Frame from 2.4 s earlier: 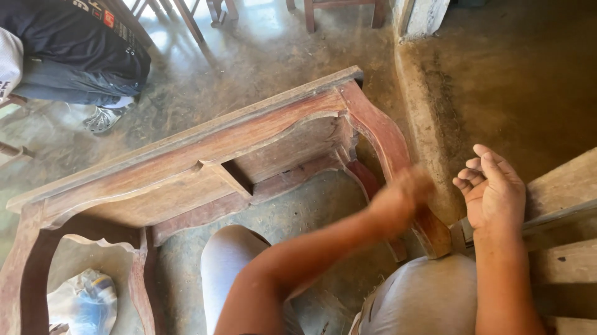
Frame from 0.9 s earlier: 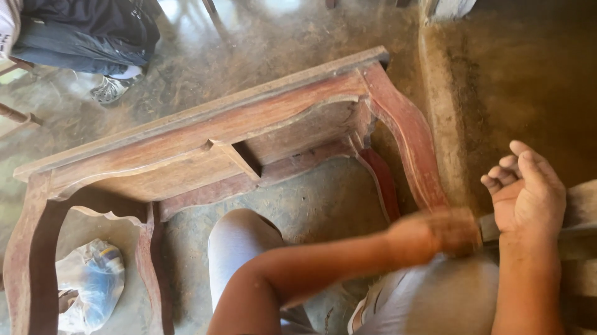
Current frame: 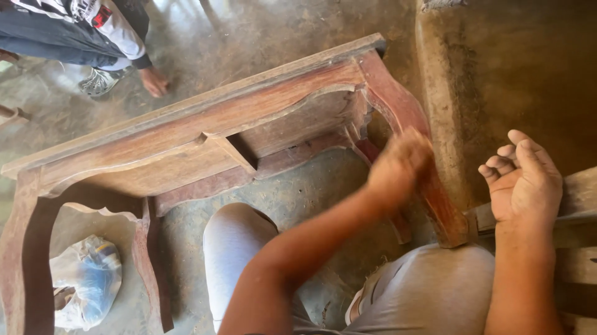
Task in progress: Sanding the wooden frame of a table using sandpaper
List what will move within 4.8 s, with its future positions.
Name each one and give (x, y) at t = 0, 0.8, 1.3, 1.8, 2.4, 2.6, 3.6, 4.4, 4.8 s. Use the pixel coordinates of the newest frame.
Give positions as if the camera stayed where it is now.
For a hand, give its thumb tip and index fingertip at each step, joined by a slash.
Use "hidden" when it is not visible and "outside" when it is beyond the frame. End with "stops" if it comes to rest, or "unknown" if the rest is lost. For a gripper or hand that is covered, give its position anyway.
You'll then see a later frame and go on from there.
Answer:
folded sandpaper: (420, 154) (422, 177) (433, 121) (447, 115) (420, 57) (406, 60) (422, 101) (406, 74) (461, 143)
wooden table with curved legs: (204, 137) (204, 137) (226, 141) (220, 139) stops
left hand: (424, 157)/(428, 139) (406, 159)/(413, 130) (271, 74)/(261, 69) (275, 70)/(269, 91) (280, 73)/(274, 93) (280, 74)/(273, 93) (282, 76)/(271, 98) (286, 75)/(272, 103) (283, 73)/(272, 97)
right hand: (526, 143)/(519, 135) (432, 168)/(431, 158) (431, 130)/(422, 108) (441, 122)/(435, 107) (418, 58)/(416, 59) (404, 55)/(401, 58) (428, 114)/(418, 99) (408, 80)/(403, 68) (466, 156)/(455, 136)

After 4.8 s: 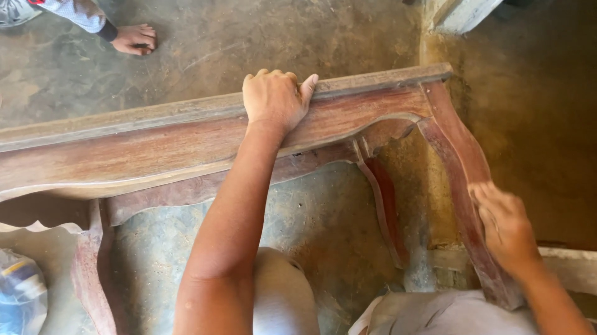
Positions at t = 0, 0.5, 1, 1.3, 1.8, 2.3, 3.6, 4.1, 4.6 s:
folded sandpaper: (479, 197) (434, 113) (434, 108) (457, 155) (431, 95) (457, 155) (459, 151) (491, 279) (470, 260)
wooden table with curved legs: (229, 158) (227, 157) (228, 157) (227, 159) (229, 154) (230, 158) (226, 151) (230, 139) (225, 146)
left hand: (314, 75)/(285, 97) (312, 72)/(281, 99) (310, 73)/(283, 96) (312, 70)/(283, 96) (314, 70)/(285, 95) (311, 72)/(284, 95) (310, 68)/(282, 92) (327, 68)/(308, 61) (469, 259)/(481, 250)
right hand: (482, 210)/(474, 189) (433, 120)/(428, 109) (436, 111)/(432, 101) (462, 169)/(454, 151) (434, 107)/(428, 88) (448, 175)/(455, 141) (458, 167)/(460, 138) (518, 292)/(499, 276) (491, 251)/(485, 241)

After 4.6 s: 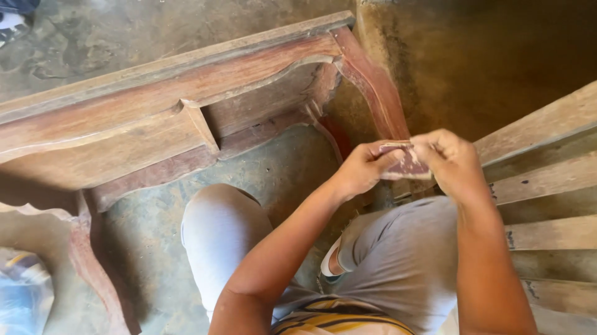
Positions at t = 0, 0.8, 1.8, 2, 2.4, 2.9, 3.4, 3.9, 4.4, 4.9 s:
folded sandpaper: (404, 161) (379, 127) (349, 93) (343, 88) (332, 94) (347, 51) (323, 105) (340, 77) (331, 79) (337, 82)
wooden table with curved legs: (184, 103) (174, 105) (164, 121) (164, 115) (165, 121) (167, 119) stops
left hand: (398, 157)/(409, 150) (386, 136)/(376, 117) (362, 105)/(346, 89) (356, 99)/(340, 87) (332, 102)/(330, 96) (348, 74)/(341, 52) (323, 120)/(318, 106) (343, 82)/(329, 75) (328, 91)/(324, 70) (334, 80)/(332, 82)
right hand: (419, 150)/(414, 144) (392, 136)/(398, 155) (391, 117)/(389, 120) (391, 115)/(389, 119) (392, 117)/(389, 121) (390, 116)/(387, 120) (389, 112)/(386, 117) (387, 113)/(387, 116) (386, 112)/(384, 118) (388, 113)/(387, 114)

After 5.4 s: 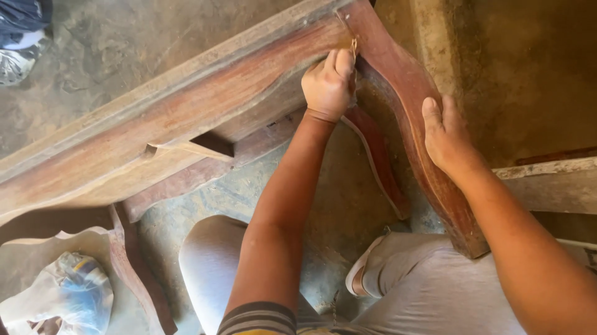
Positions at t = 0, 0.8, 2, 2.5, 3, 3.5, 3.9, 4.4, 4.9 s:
folded sandpaper: (354, 56) (385, 102) (370, 87) (349, 73) (378, 92) (347, 70) (375, 103) (353, 84) (382, 114)
left hand: (347, 62)/(347, 55) (392, 124)/(387, 97) (380, 106)/(368, 82) (361, 91)/(350, 71) (389, 108)/(378, 83) (357, 87)/(345, 64) (382, 117)/(375, 92) (364, 99)/(352, 82) (393, 130)/(386, 107)
right hand: (431, 103)/(433, 98) (425, 106)/(435, 100) (423, 103)/(430, 95) (419, 99)/(432, 90) (411, 99)/(426, 96) (409, 102)/(428, 99) (409, 104)/(429, 102) (411, 100)/(430, 97) (410, 96)/(428, 94)

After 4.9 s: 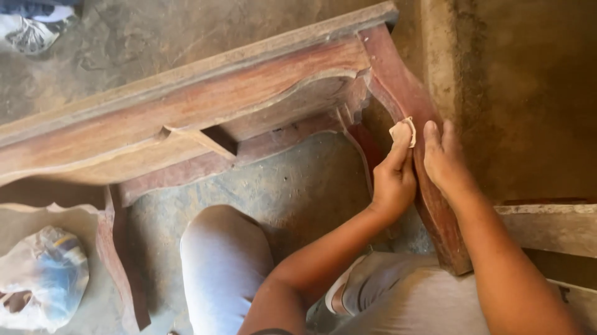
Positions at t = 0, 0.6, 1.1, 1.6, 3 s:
folded sandpaper: (404, 132) (395, 103) (411, 177) (395, 127) (401, 110)
left hand: (411, 148)/(409, 126) (398, 120)/(400, 97) (413, 194)/(417, 171) (398, 142)/(398, 120) (408, 131)/(399, 101)
right hand: (429, 120)/(444, 122) (436, 120)/(451, 120) (430, 123)/(442, 122) (430, 124)/(446, 123) (435, 116)/(447, 110)

